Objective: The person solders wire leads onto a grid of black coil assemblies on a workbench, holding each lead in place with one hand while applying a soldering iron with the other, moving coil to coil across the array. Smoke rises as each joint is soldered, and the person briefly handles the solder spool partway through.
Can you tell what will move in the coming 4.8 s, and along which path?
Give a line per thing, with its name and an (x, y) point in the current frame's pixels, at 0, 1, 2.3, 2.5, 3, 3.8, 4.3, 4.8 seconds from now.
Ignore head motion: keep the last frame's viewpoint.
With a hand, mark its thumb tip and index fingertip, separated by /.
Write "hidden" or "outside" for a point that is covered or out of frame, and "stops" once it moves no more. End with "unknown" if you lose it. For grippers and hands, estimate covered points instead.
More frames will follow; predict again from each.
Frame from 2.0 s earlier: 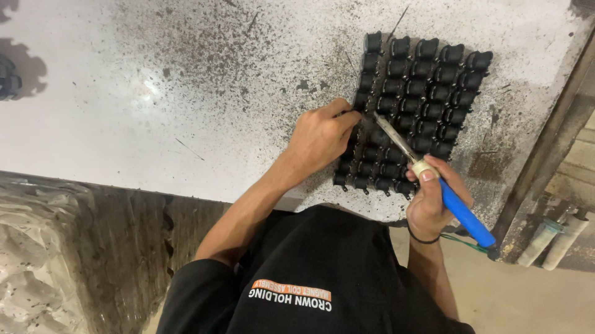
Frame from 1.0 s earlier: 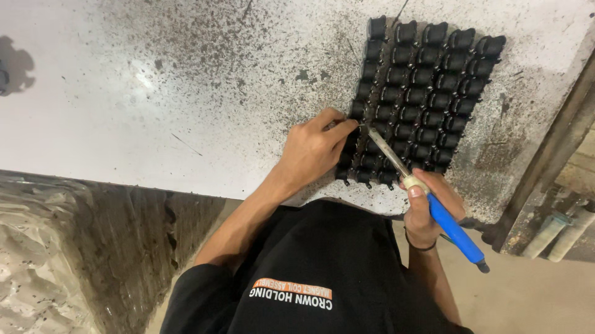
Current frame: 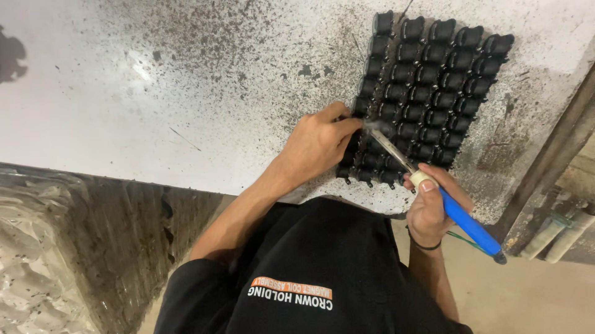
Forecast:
blue-handled soldering iron: (433, 191) (438, 188) (427, 204) (430, 205) (428, 208) (428, 226) (424, 223) (422, 222)
thin solder wire: (363, 123) (366, 119) (357, 141) (358, 140) (357, 141) (350, 153) (357, 158) (354, 157)
left hand: (350, 132)/(360, 122) (359, 129)/(360, 121) (345, 150)/(356, 140) (346, 150)/(356, 141) (348, 148)/(354, 141) (340, 163)/(344, 153) (347, 171)/(351, 159) (343, 169)/(353, 156)
right hand: (431, 183)/(426, 168) (435, 183)/(430, 169) (428, 199)/(422, 183) (424, 203)/(420, 185) (427, 204)/(424, 186) (425, 221)/(424, 203) (418, 219)/(413, 201) (417, 216)/(413, 199)

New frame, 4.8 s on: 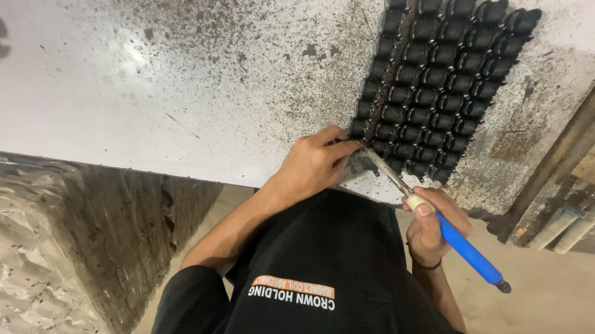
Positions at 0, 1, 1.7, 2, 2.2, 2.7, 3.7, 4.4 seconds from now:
blue-handled soldering iron: (430, 214) (433, 215) (432, 236) (424, 234) (424, 233) (419, 237) (429, 238) (443, 247)
thin solder wire: (360, 145) (361, 141) (354, 166) (352, 164) (354, 164) (352, 163) (352, 164) (374, 170)
left hand: (347, 157)/(358, 144) (345, 153)/(357, 142) (336, 179)/(348, 166) (340, 176)/(348, 165) (344, 177)/(350, 165) (336, 174)/(348, 162) (337, 174)/(349, 162) (357, 180)/(372, 166)
right hand: (425, 208)/(421, 190) (423, 210)/(422, 189) (426, 229)/(424, 210) (415, 227)/(415, 208) (415, 226)/(412, 207) (409, 226)/(410, 209) (427, 232)/(424, 211) (427, 231)/(428, 219)

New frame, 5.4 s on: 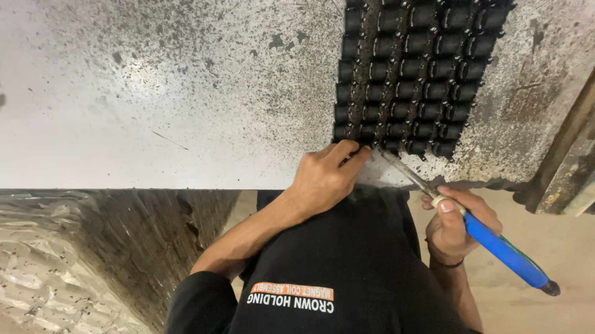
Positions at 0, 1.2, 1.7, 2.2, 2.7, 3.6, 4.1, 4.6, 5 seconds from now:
blue-handled soldering iron: (461, 216) (468, 207) (466, 202) (470, 192) (473, 196) (484, 180) (479, 179) (483, 170) (487, 173)
thin solder wire: (371, 149) (380, 134) (383, 136) (376, 132) (376, 132) (387, 107) (389, 112) (382, 110) (382, 111)
left hand: (351, 164)/(366, 149) (355, 145)/(372, 122) (365, 152)/(373, 135) (355, 145)/(371, 130) (358, 144)/(371, 130) (363, 131)/(379, 105) (366, 135)/(373, 117) (361, 128)/(377, 111) (361, 124)/(375, 110)
right hand: (445, 201)/(443, 192) (451, 193)/(452, 181) (451, 189)/(446, 179) (459, 180)/(452, 171) (461, 185)/(452, 176) (473, 171)/(464, 162) (464, 165)/(460, 157) (471, 157)/(466, 150) (472, 163)/(470, 153)

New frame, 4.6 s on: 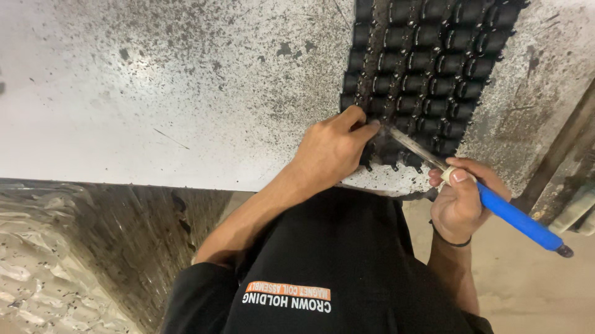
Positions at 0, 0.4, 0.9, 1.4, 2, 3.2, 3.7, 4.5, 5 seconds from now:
blue-handled soldering iron: (472, 187) (475, 191) (469, 193) (487, 184) (471, 181) (474, 178) (473, 179) (476, 160) (482, 154)
thin solder wire: (380, 124) (380, 125) (383, 122) (376, 135) (391, 106) (387, 104) (389, 101) (390, 84) (397, 80)
left hand: (359, 140)/(375, 125) (360, 136)/(374, 123) (362, 137)/(374, 121) (335, 132)/(346, 116) (371, 125)/(377, 112) (367, 117)/(380, 105) (369, 116)/(380, 102) (365, 98)/(381, 80) (377, 97)/(379, 92)
right hand: (462, 175)/(457, 167) (462, 181)/(461, 170) (457, 182)/(455, 172) (477, 172)/(476, 161) (461, 165)/(463, 156) (465, 164)/(460, 154) (460, 163)/(458, 153) (466, 146)/(468, 134) (474, 140)/(471, 128)

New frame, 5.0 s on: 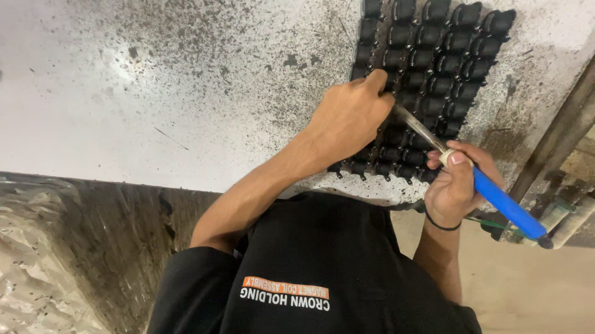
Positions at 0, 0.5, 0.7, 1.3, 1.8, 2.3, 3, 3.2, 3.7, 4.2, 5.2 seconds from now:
blue-handled soldering iron: (467, 170) (464, 173) (462, 174) (459, 176) (475, 162) (471, 159) (480, 150) (475, 150) (476, 152) (494, 152) (474, 129)
thin solder wire: (393, 98) (392, 98) (391, 98) (390, 95) (393, 87) (397, 79) (401, 78) (397, 79) (396, 76) (398, 74) (402, 52)
left hand: (373, 113)/(376, 108) (371, 111)/(380, 103) (371, 108)/(382, 101) (371, 107)/(380, 100) (409, 112)/(425, 98) (372, 94)/(382, 86) (378, 94)/(379, 90) (381, 92)/(381, 89) (377, 85)/(388, 77) (381, 83)/(388, 74) (381, 66)/(394, 56)
right hand: (460, 157)/(457, 146) (457, 158)/(452, 149) (458, 160)/(457, 149) (450, 159)/(450, 148) (472, 150)/(469, 138) (463, 143)/(465, 130) (474, 132)/(467, 121) (473, 134)/(465, 122) (469, 137)/(465, 125) (491, 139)/(487, 125) (472, 112)/(465, 99)

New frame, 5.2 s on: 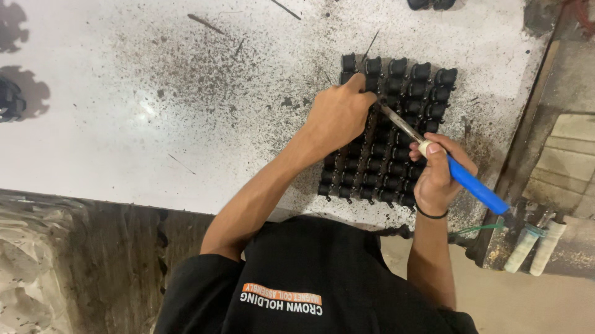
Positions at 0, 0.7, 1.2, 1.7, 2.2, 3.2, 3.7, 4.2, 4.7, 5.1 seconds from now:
blue-handled soldering iron: (441, 159) (444, 155) (443, 156) (443, 156) (451, 143) (452, 134) (450, 135) (447, 136) (473, 126) (450, 119)
thin solder wire: (377, 98) (376, 98) (374, 98) (377, 94) (283, 196) (377, 79) (375, 78) (372, 77) (281, 197) (379, 56)
left hand: (361, 108)/(370, 101) (363, 106)/(367, 103) (361, 104)/(367, 101) (361, 102)/(365, 98) (392, 39)/(414, 25) (368, 83)/(375, 81) (368, 83)/(371, 83) (370, 80)/(373, 78) (372, 84)/(384, 77) (362, 61)/(381, 46)
right hand: (437, 145)/(431, 135) (439, 142)/(432, 132) (438, 142)/(432, 133) (435, 142)/(428, 132) (447, 122)/(439, 114) (445, 116)/(437, 109) (443, 113)/(435, 107) (443, 114)/(435, 107) (465, 103)/(457, 95) (441, 96)/(436, 87)

